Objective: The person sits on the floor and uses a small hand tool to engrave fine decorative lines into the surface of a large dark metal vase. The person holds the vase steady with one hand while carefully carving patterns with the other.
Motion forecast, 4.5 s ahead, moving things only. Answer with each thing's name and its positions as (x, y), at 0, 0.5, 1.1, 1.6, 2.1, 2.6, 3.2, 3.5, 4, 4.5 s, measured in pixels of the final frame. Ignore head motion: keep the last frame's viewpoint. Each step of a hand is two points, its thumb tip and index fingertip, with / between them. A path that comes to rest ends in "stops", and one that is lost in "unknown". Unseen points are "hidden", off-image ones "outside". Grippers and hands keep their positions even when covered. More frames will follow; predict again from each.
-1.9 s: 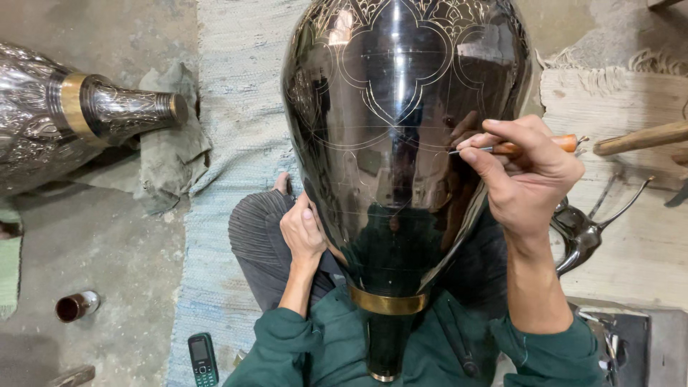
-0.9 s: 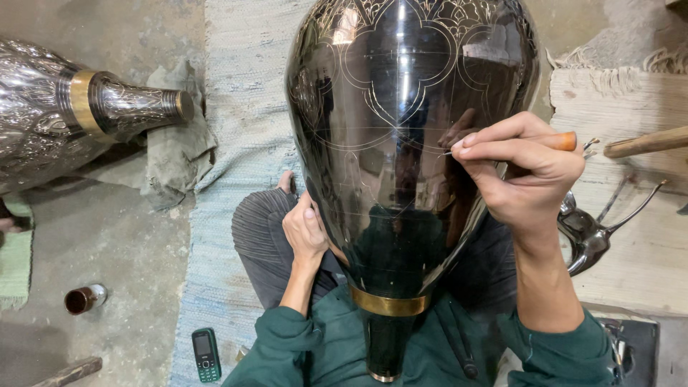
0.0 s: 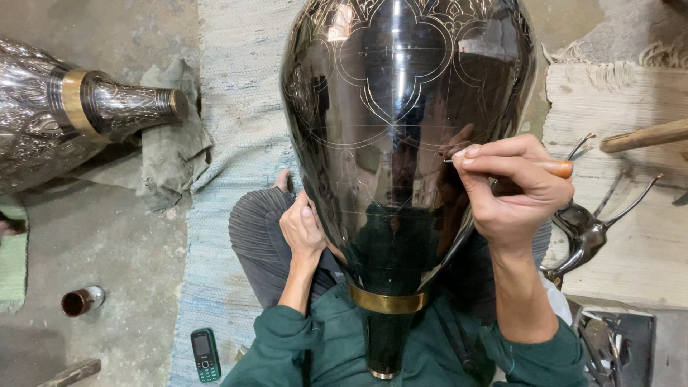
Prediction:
orange-handled engraving tool: (513, 166) (512, 174) (509, 179) (511, 178) (515, 170) (516, 159) (537, 187) (537, 173) (536, 147) (475, 190)
left hand: (305, 202)/(316, 184) (305, 202)/(317, 185) (303, 201)/(316, 177) (305, 201)/(314, 175) (306, 202)/(316, 176) (308, 202)/(316, 177) (307, 204)/(295, 169) (306, 207)/(299, 167) (301, 192)/(312, 174) (303, 198)/(315, 173)
right hand: (459, 155)/(466, 165) (457, 162)/(467, 170) (454, 171)/(464, 178) (457, 178)/(464, 182) (469, 180)/(470, 184) (473, 180)/(471, 184) (512, 180)/(511, 164) (538, 87)/(499, 93) (528, 115)/(523, 112) (432, 192)/(443, 168)

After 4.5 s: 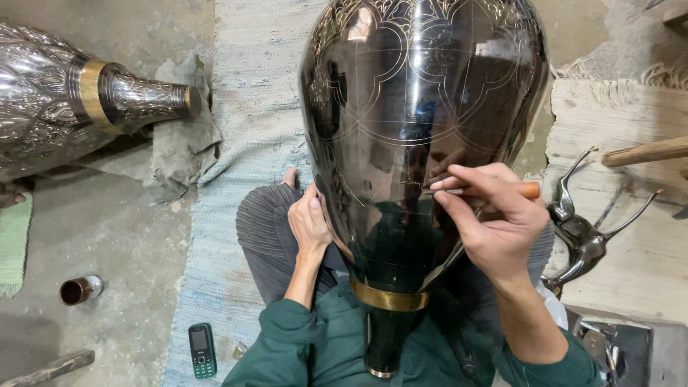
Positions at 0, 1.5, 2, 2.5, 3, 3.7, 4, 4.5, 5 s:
orange-handled engraving tool: (486, 190) (479, 190) (484, 197) (489, 208) (495, 216) (517, 209) (517, 210) (514, 217) (505, 227)
right hand: (444, 192)/(456, 168) (436, 190)/(432, 192) (441, 197)/(437, 199) (447, 207)/(445, 210) (456, 212)/(454, 217) (481, 193)/(493, 195) (480, 193)/(492, 196) (478, 197)/(488, 203) (470, 204)/(478, 213)

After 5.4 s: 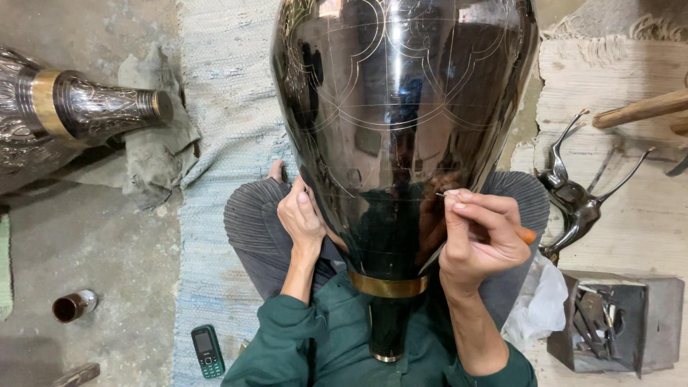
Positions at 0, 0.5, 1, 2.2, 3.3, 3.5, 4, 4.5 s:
orange-handled engraving tool: (488, 216) (482, 221) (563, 145) (551, 146) (492, 151) (490, 151) (487, 150) (486, 156)
left hand: (299, 190)/(310, 165) (299, 189)/(308, 162) (300, 196)/(294, 161) (300, 185)/(313, 165) stops
right hand: (450, 196)/(459, 203) (441, 200)/(450, 208) (546, 142)/(540, 136) (519, 122)/(533, 114) (445, 126)/(454, 128) (440, 125)/(450, 129) (435, 132)/(442, 137) (436, 138)/(442, 143)

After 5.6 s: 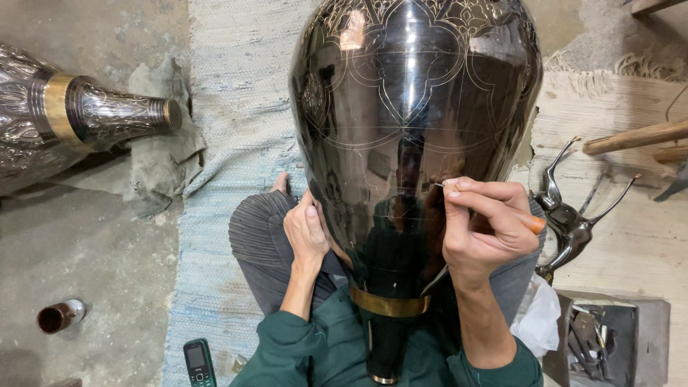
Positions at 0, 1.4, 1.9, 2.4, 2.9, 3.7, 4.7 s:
orange-handled engraving tool: (492, 206) (524, 146) (523, 148) (524, 155) (523, 165) (519, 178) (518, 178)
right hand: (447, 182)/(454, 189) (466, 149)/(475, 150) (466, 148)/(474, 150) (468, 150)/(475, 159) (471, 154)/(477, 165) (467, 164)/(476, 174) (468, 183)/(476, 187)

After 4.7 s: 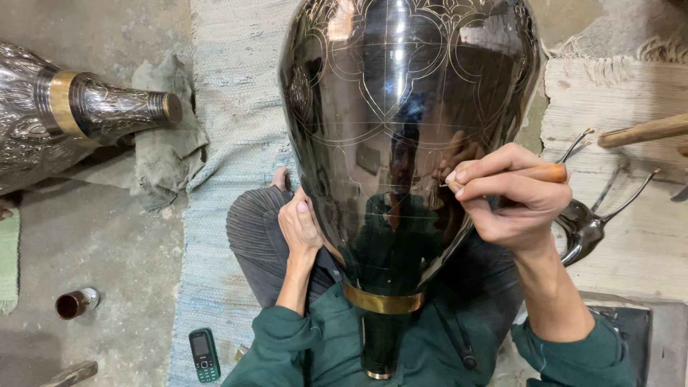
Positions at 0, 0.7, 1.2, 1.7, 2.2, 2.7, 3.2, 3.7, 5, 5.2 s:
orange-handled engraving tool: (507, 177) (509, 163) (529, 218) (481, 204) (496, 198) (573, 161) (514, 134) (515, 139) (516, 167) (515, 170)
left hand: (299, 200)/(311, 171) (301, 200)/(311, 172) (297, 200)/(297, 168) (297, 201)/(301, 169) (295, 200)/(299, 168) (298, 202)/(291, 163) stops
right hand: (456, 181)/(462, 186) (474, 181)/(470, 187) (496, 215)/(505, 211) (435, 197)/(440, 192) (452, 190)/(461, 188) (522, 160)/(536, 155) (454, 140)/(462, 137) (457, 144)/(463, 145) (459, 159)/(468, 165) (458, 163)/(467, 169)

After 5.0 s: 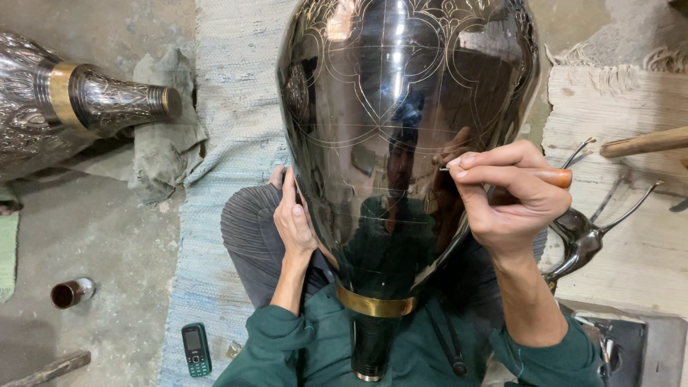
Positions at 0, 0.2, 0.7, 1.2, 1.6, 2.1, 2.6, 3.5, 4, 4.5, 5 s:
orange-handled engraving tool: (510, 174) (509, 177) (506, 182) (509, 180) (511, 176) (512, 169) (508, 206) (507, 203) (508, 206) (510, 211) (511, 216)
right hand: (453, 164)/(462, 170) (452, 168)/(461, 175) (451, 175)/(460, 182) (456, 182)/(461, 187) (463, 182)/(463, 188) (469, 185)/(466, 192) (462, 192)/(471, 200) (458, 195)/(467, 206) (457, 201)/(467, 211) (459, 206)/(469, 216) (464, 212)/(472, 222)

